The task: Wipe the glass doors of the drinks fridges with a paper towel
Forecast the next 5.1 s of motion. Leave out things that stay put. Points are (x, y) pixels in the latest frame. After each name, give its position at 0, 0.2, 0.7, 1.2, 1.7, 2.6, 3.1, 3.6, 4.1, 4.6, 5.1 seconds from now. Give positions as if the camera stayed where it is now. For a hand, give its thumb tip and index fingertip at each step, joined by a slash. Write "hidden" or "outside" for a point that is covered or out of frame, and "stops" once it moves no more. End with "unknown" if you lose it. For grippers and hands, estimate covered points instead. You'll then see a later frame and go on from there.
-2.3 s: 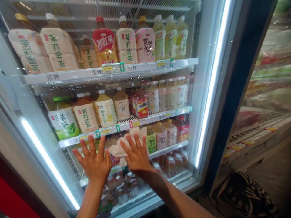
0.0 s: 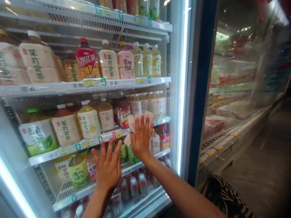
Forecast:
white paper towel: (140, 125) (118, 137) (84, 149) (77, 132) (94, 100) (148, 82) (169, 83) (159, 87) (126, 63) (64, 58) (66, 72)
left hand: (120, 158)/(121, 144) (103, 160)/(101, 146) (58, 172)/(43, 161) (53, 166)/(37, 154) (65, 144)/(47, 128) (128, 111)/(132, 94) (147, 100)/(152, 83) (138, 103)/(145, 84) (98, 102)/(98, 78) (45, 113)/(20, 81) (50, 112)/(23, 75)
right hand: (133, 135)/(138, 122) (113, 144)/(110, 130) (78, 163)/(64, 151) (73, 149)/(56, 136) (89, 116)/(80, 97) (140, 95)/(143, 77) (161, 92)/(169, 76) (147, 94)/(154, 75) (114, 76)/(117, 51) (50, 76)/(41, 51) (55, 91)/(33, 68)

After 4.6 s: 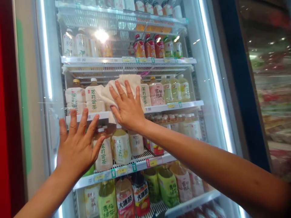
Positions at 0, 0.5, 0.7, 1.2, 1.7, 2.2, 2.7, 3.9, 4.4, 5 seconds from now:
white paper towel: (122, 94) (120, 104) (147, 83) (172, 89) (194, 77) (199, 87) (147, 83) (162, 156) (186, 162) (212, 156)
left hand: (104, 139)/(98, 115) (112, 139)/(105, 111) (126, 133)/(121, 105) (155, 116)/(157, 93) (157, 113)/(156, 93) (158, 115)/(159, 95) (127, 117)/(121, 94) (147, 186)/(144, 167) (166, 183)/(168, 166) (187, 185)/(191, 168)
right hand: (111, 108)/(108, 91) (111, 119)/(102, 103) (145, 98)/(137, 80) (163, 108)/(164, 87) (174, 95)/(184, 72) (180, 100)/(194, 78) (129, 108)/(129, 83) (153, 182)/(155, 162) (176, 178)/(179, 161) (201, 171)/(207, 155)

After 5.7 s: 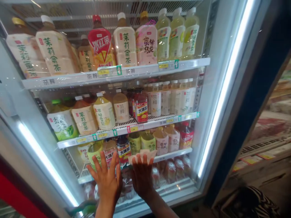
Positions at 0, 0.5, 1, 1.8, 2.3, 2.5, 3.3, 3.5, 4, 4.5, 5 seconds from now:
white paper towel: (142, 158) (122, 158) (114, 155) (153, 138) (152, 143) (147, 124) (92, 137) (97, 154) (114, 138) (165, 132) (182, 153)
left hand: (117, 165)/(114, 154) (98, 172)/(101, 161) (96, 171)/(96, 161) (130, 161)/(127, 149) (140, 161)/(137, 148) (129, 159)/(123, 147) (82, 171)/(75, 158) (77, 171)/(72, 157) (92, 164)/(81, 152) (133, 165)/(131, 153) (152, 177)/(162, 170)
right hand: (135, 165)/(134, 153) (114, 171)/(110, 159) (105, 172)/(102, 160) (145, 151)/(148, 140) (145, 148)/(144, 137) (140, 138)/(141, 125) (88, 155)/(76, 145) (93, 160)/(80, 153) (111, 151)/(100, 141) (154, 145)/(157, 134) (178, 152)/(188, 144)

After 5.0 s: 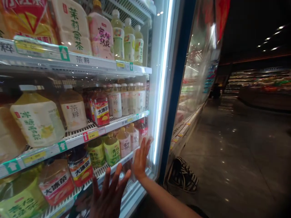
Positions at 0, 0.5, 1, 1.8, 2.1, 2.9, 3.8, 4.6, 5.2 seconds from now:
white paper towel: (143, 149) (126, 152) (74, 152) (6, 194) (18, 206) (92, 125) (132, 89) outside hidden
left hand: (120, 189)/(129, 175) (113, 185)/(124, 172) (48, 199)/(11, 193) unknown
right hand: (140, 149)/(146, 139) (119, 159)/(119, 148) (71, 177)/(47, 169) (7, 217)/outside (18, 211)/outside (78, 152)/(66, 131) (119, 99)/(124, 73) unknown

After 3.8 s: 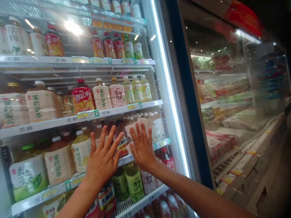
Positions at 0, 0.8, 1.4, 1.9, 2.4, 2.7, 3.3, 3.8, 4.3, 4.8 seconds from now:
white paper towel: (139, 132) (64, 127) (53, 119) (98, 124) (151, 103) (155, 117) (145, 130) (98, 127) (79, 144) (71, 163)
left hand: (122, 149)/(124, 132) (42, 172)/(29, 150) (20, 185)/(2, 160) (73, 158)/(65, 135) (116, 140)/(116, 120) (125, 139)/(125, 120) (104, 151)/(102, 131) (74, 162)/(68, 144) (51, 190)/(36, 174) (52, 194)/(36, 177)
right hand: (131, 139)/(131, 124) (53, 146)/(40, 129) (36, 145)/(23, 127) (90, 139)/(81, 123) (137, 120)/(137, 104) (144, 126)/(146, 111) (137, 135)/(139, 120) (84, 149)/(80, 129) (68, 178)/(57, 158) (64, 187)/(46, 172)

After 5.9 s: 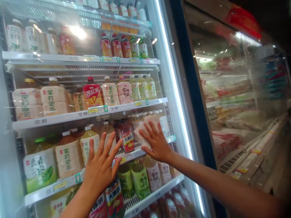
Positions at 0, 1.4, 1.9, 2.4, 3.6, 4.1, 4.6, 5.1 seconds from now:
white paper towel: (148, 131) (122, 169) (105, 189) (135, 207) (166, 168) (185, 158) (162, 145) (122, 164)
left hand: (122, 157)/(123, 139) (93, 190)/(88, 174) outside/(71, 210) outside (153, 189)/(159, 173) (156, 185)/(162, 168) (138, 178)/(145, 159) (98, 180)/(102, 158)
right hand: (139, 150)/(137, 134) (107, 183)/(108, 165) outside/(88, 200) outside/(121, 211) (159, 182)/(160, 169) (171, 168)/(177, 155) (150, 158)/(156, 144) (112, 181)/(107, 163)

